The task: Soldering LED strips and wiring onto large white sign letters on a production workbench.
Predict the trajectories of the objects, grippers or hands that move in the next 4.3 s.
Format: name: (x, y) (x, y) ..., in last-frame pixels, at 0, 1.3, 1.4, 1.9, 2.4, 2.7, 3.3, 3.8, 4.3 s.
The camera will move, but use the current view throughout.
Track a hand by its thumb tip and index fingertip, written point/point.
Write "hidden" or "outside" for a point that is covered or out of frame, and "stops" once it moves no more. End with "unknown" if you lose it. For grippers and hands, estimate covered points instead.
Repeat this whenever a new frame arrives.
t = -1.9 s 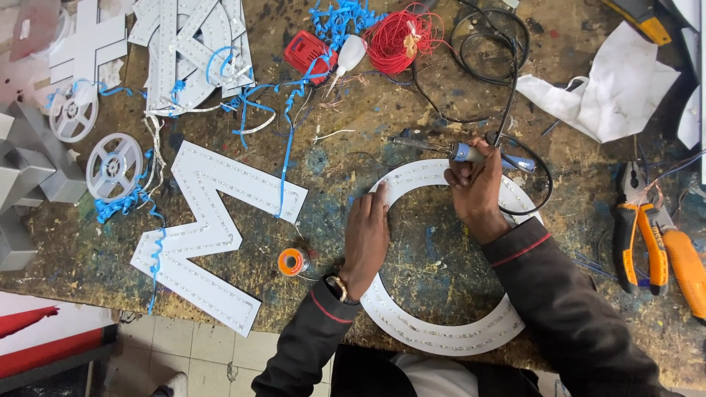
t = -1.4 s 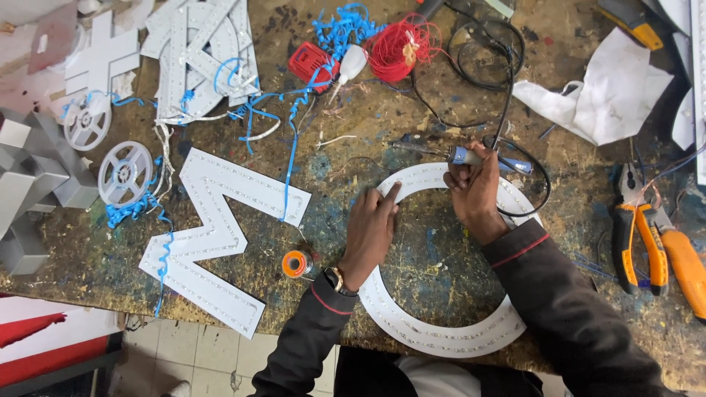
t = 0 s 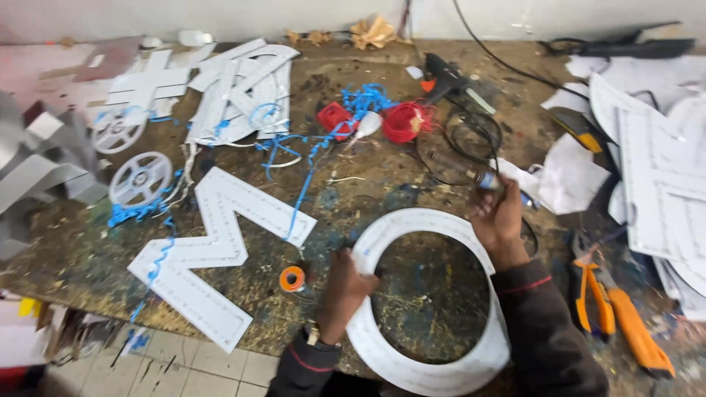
white letter O: (428, 300) (659, 223) outside (669, 210) (608, 199) (576, 193) stops
white letter M: (218, 248) (218, 248) (218, 248) (218, 248) (223, 236) (231, 244) (234, 172) (440, 255) (501, 313)
blue soldering iron: (485, 180) (512, 185) (489, 185) (496, 188) (492, 184) (508, 188) (544, 178) (581, 159) (614, 160)
left hand: (373, 276)/(354, 256) (489, 250)/(497, 228) (570, 233)/(575, 220) (492, 334)/(510, 327) (257, 228)/(205, 221) (233, 214)/(211, 210) (250, 161)/(202, 128) (470, 273)/(468, 208) (529, 345)/(529, 271)
right hand: (499, 177)/(490, 189) (523, 179)/(504, 184) (513, 178)/(497, 183) (512, 178)/(503, 184) (511, 180)/(503, 189) (521, 181)/(514, 194) (558, 171)/(551, 202) (604, 165)/(582, 191) (633, 163)/(616, 190)

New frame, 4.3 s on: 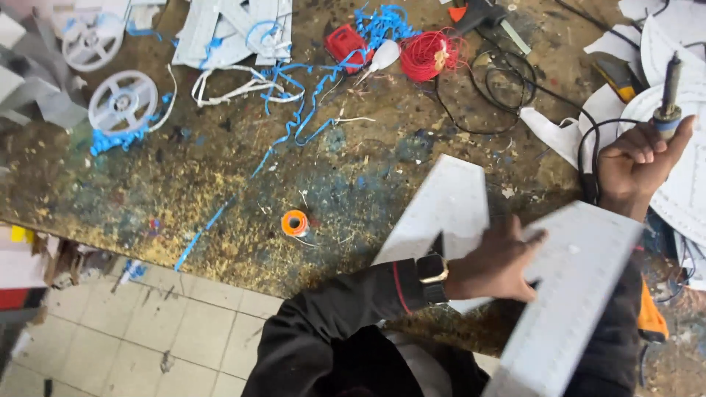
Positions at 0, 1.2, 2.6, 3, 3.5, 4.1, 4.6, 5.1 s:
white letter M: (507, 270) (385, 195) (404, 195) (408, 200) (440, 189) stops
blue soldering iron: (666, 117) hidden (509, 144) (510, 148) (502, 151) (456, 145) (421, 188) (418, 190)
left hand: (532, 301)/(543, 231) (298, 217)/(294, 204) (325, 235)/(341, 230) (353, 249)/(307, 220) (361, 251)/(332, 222) (344, 224)/(347, 225) (353, 220)/(350, 228) (355, 223)/(352, 223)
right hand: (688, 122)/(658, 151) (567, 158)/(571, 158) (525, 134)/(520, 161) (524, 141)/(517, 169) (518, 133)/(522, 173) (469, 127)/(468, 133) (426, 173)/(430, 183) (420, 175)/(423, 184)

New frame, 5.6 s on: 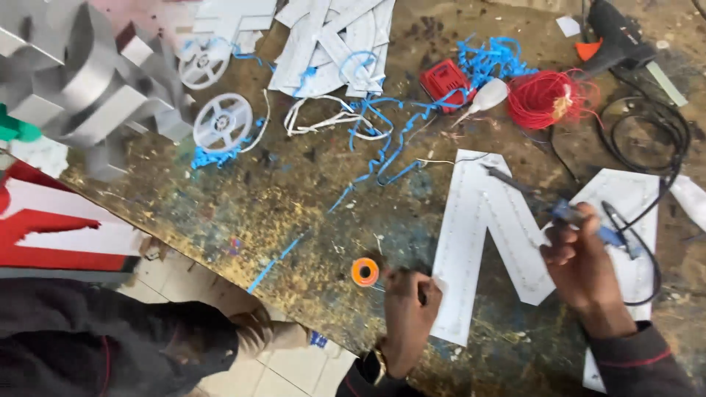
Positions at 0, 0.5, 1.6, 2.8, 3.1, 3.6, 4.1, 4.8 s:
blue soldering iron: (560, 210) (555, 214) (525, 273) (516, 283) stops
left hand: (437, 284)/(427, 288) (434, 285)/(435, 282) (433, 295)/(429, 292) (429, 294)/(430, 295) (431, 294)/(431, 298) (434, 294)/(432, 297) (433, 295)/(432, 299) (433, 297)/(430, 303)
right hand: (591, 221)/(584, 220) (573, 228)/(561, 219) (543, 263)/(536, 267) (527, 276)/(520, 276) stops

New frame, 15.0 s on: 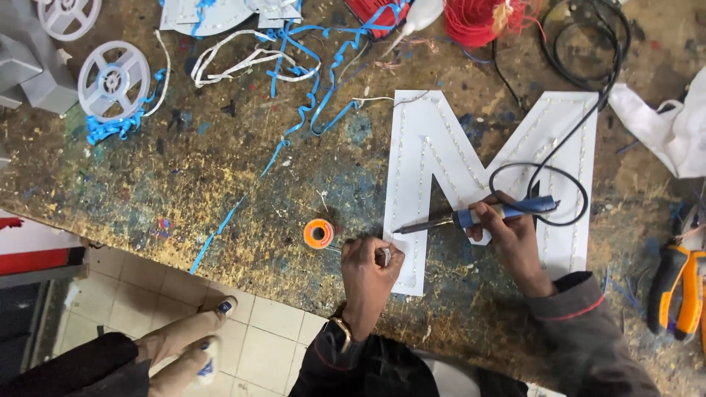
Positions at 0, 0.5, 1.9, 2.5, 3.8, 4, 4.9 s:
blue soldering iron: (467, 218) (466, 215) (469, 217) (579, 189) (521, 167) (482, 212) (471, 220)
left hand: (390, 248)/(388, 248) (388, 245)/(386, 248) (389, 246)/(388, 248) (352, 223)/(362, 226) (404, 252)/(408, 262) (393, 240)/(395, 238) (391, 233)/(395, 230)
right hand: (478, 207)/(471, 212) (481, 205)/(472, 210) (481, 207)/(472, 212) (632, 180)/(589, 176) (543, 156)/(525, 160) (499, 196)/(485, 204) (488, 207)/(474, 213)

